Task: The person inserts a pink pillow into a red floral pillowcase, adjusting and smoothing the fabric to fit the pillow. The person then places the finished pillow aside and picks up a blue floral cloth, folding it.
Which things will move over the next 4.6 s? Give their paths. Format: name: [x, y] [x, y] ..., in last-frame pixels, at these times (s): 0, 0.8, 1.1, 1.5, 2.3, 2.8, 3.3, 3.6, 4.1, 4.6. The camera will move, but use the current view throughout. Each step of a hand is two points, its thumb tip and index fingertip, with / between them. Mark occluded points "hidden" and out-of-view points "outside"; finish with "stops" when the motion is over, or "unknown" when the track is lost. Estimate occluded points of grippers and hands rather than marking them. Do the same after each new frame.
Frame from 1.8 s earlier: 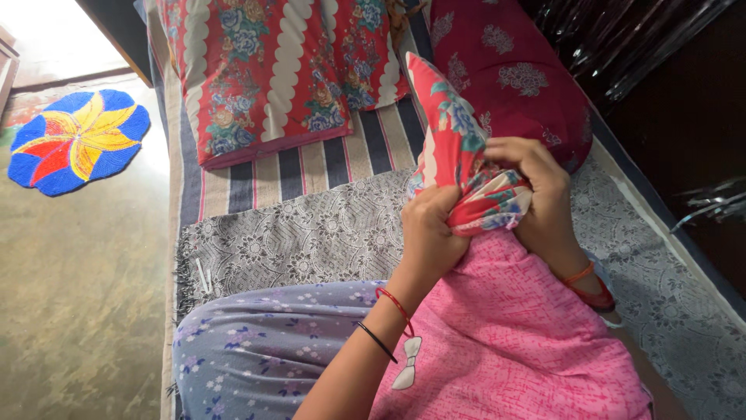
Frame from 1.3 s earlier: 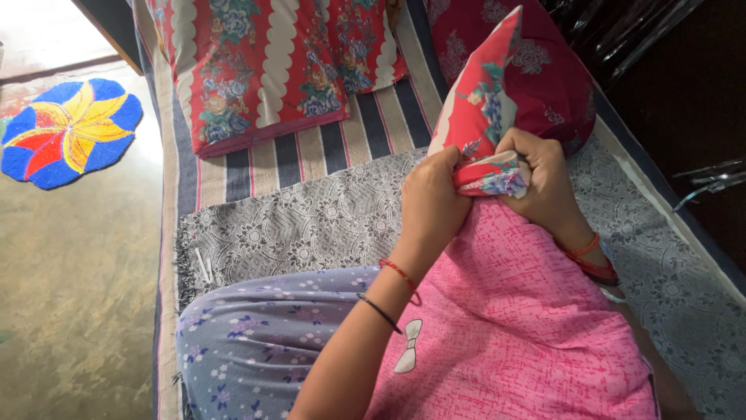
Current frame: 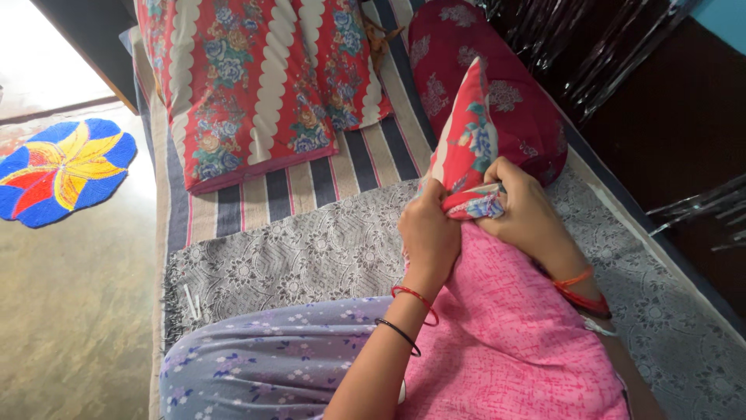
pink Mickey Mouse pillow: [504, 327] [507, 335] [506, 334] [510, 347] [493, 344] [514, 343] [519, 362] [517, 364] [484, 364] [329, 316]
red floral pillowcase: [469, 152] [463, 172] [466, 164] [471, 158] [458, 159] [472, 179] [499, 185] [502, 181] [462, 149] [364, 182]
left hand: [450, 201]/[445, 196] [454, 207]/[454, 191] [450, 215]/[457, 185] [446, 212]/[449, 190] [454, 228]/[451, 213] [474, 228]/[471, 226] [488, 240]/[490, 230] [484, 232]/[482, 222] [429, 206]/[420, 198] [299, 196]/[302, 185]
right hand: [468, 212]/[490, 191] [479, 198]/[489, 191] [477, 204]/[500, 190] [468, 198]/[500, 195] [471, 205]/[473, 192] [496, 222]/[518, 215] [522, 225]/[546, 225] [538, 227]/[553, 220] [485, 180]/[484, 163] [316, 189]/[312, 182]

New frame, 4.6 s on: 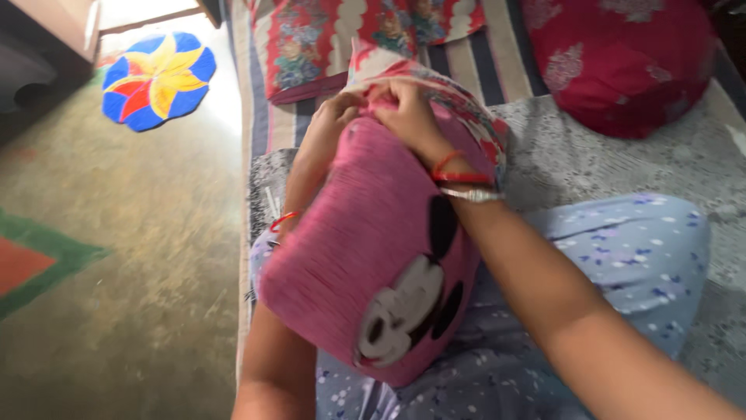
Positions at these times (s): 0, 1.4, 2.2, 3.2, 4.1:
pink Mickey Mouse pillow: [379, 239] [349, 244] [356, 253] [353, 250] [345, 248]
red floral pillowcase: [431, 99] [408, 119] [410, 126] [411, 133] [404, 132]
left hand: [358, 110]/[362, 98] [358, 146]/[351, 135] [359, 152]/[348, 132] [361, 156]/[365, 129] [360, 157]/[356, 141]
right hand: [377, 105]/[374, 97] [391, 138]/[397, 137] [388, 138]/[393, 141] [398, 169]/[401, 162] [398, 169]/[401, 161]

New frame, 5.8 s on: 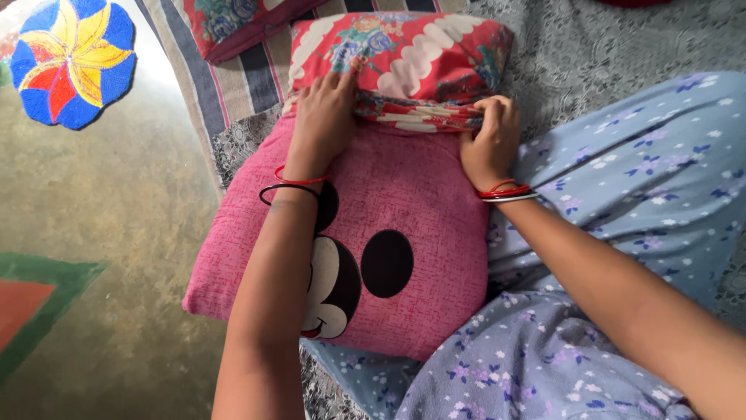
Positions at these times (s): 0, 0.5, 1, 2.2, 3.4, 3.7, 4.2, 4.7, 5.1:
pink Mickey Mouse pillow: [361, 222] [365, 219] [361, 222] [350, 213] [366, 201] [365, 208] [360, 198] [346, 187] [349, 194]
red floral pillowcase: [402, 68] [409, 64] [412, 68] [376, 50] [380, 20] [385, 52] [400, 13] outside outside
left hand: [349, 101]/[353, 79] [424, 139]/[430, 105] [427, 147]/[415, 133] [379, 105]/[370, 91] [366, 93]/[359, 77] [386, 101]/[371, 85] [508, 195]/[498, 130] [512, 199]/[447, 181] [473, 102]/[455, 66]
right hand: [469, 122]/[479, 107] [464, 131]/[472, 128] [440, 150]/[451, 148] [449, 106]/[473, 95] [471, 67]/[441, 70] [475, 83]/[442, 96] [478, 8]/[451, 3] outside outside

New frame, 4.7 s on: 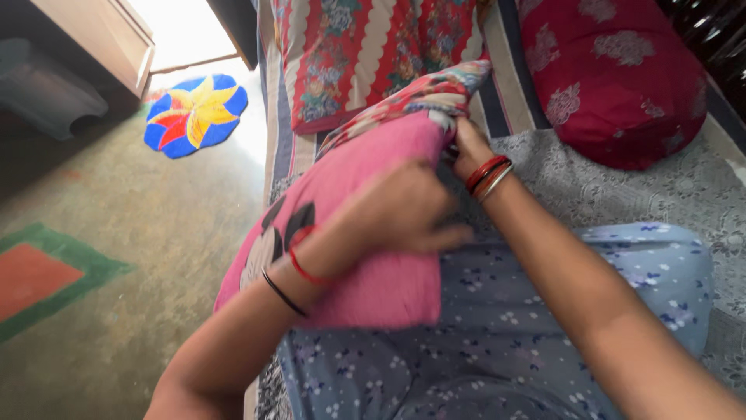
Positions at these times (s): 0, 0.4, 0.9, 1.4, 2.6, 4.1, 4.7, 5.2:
pink Mickey Mouse pillow: [356, 216] [355, 225] [346, 238] [348, 241] [346, 262] [336, 268] [337, 258] [456, 222]
red floral pillowcase: [420, 99] [429, 106] [432, 110] [436, 113] [415, 161] [407, 167] [404, 161] [417, 68]
left hand: [463, 244]/[425, 222] [457, 180]/[452, 155] [395, 126]/[397, 116] [425, 142]/[415, 125] [422, 200]/[423, 185] [323, 159]/[322, 158] [319, 164]/[307, 166] [330, 120]/[337, 137]
right hand: [455, 109]/[438, 112] [460, 120]/[451, 124] [447, 132]/[457, 134] [458, 137]/[471, 131] [468, 218]/[475, 211] [404, 213]/[410, 207] [404, 201]/[411, 199] [510, 76]/[507, 74]

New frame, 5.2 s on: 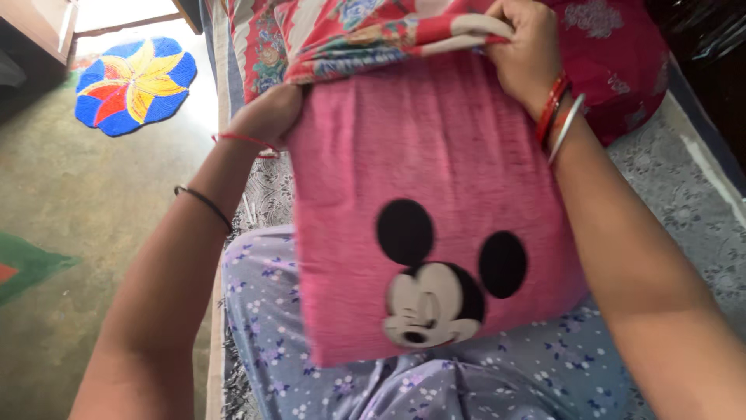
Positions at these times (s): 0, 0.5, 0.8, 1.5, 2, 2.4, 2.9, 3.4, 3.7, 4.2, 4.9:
pink Mickey Mouse pillow: [431, 192] [421, 248] [414, 246] [418, 241] [416, 233] [419, 236] [423, 238] [422, 252] [420, 248] [470, 211] [546, 160]
red floral pillowcase: [385, 33] [388, 135] [382, 129] [385, 132] [389, 131] [396, 139] [397, 148] [391, 144] [398, 131] [424, 17] outside
left hand: [294, 93]/[303, 112] [310, 177]/[305, 186] [308, 172]/[310, 163] [332, 175]/[335, 159] [339, 178]/[338, 170] [353, 181]/[346, 173] [323, 167]/[318, 160] [326, 172]/[302, 174] [327, 166]/[313, 162] [417, 85]/[401, 60] [547, 32]/[527, 24]
right hand: [482, 40]/[479, 38] [435, 158]/[434, 151] [408, 156]/[401, 142] [388, 188]/[389, 176] [382, 162]/[373, 153] [378, 181]/[381, 173] [371, 194]/[380, 185] [366, 182]/[375, 174] [389, 159]/[375, 146] [507, 61]/[521, 55] [593, 5]/[597, 11]

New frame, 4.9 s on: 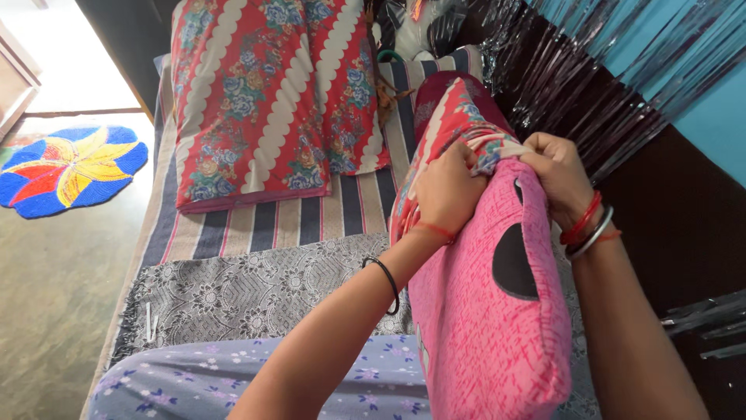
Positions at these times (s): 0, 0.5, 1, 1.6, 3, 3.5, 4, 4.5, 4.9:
pink Mickey Mouse pillow: [490, 274] [491, 284] [480, 296] [475, 309] [512, 305] [523, 343] [520, 350] [528, 340] [533, 350]
red floral pillowcase: [449, 134] [443, 140] [450, 138] [457, 154] [473, 169] [481, 218] [476, 219] [477, 220] [475, 229]
left hand: [483, 171]/[468, 163] [486, 171]/[471, 171] [478, 187]/[467, 173] [488, 200]/[471, 181] [491, 212]/[478, 203] [523, 265]/[524, 256] [471, 271]/[461, 249] [465, 285]/[456, 263] [446, 264]/[441, 248]
right hand: [517, 155]/[520, 160] [508, 167]/[507, 158] [511, 182]/[522, 164] [512, 202]/[520, 204] [557, 179]/[567, 176] [563, 301]/[569, 271] [524, 273]/[518, 252] [462, 251]/[462, 242] [475, 262]/[478, 252]

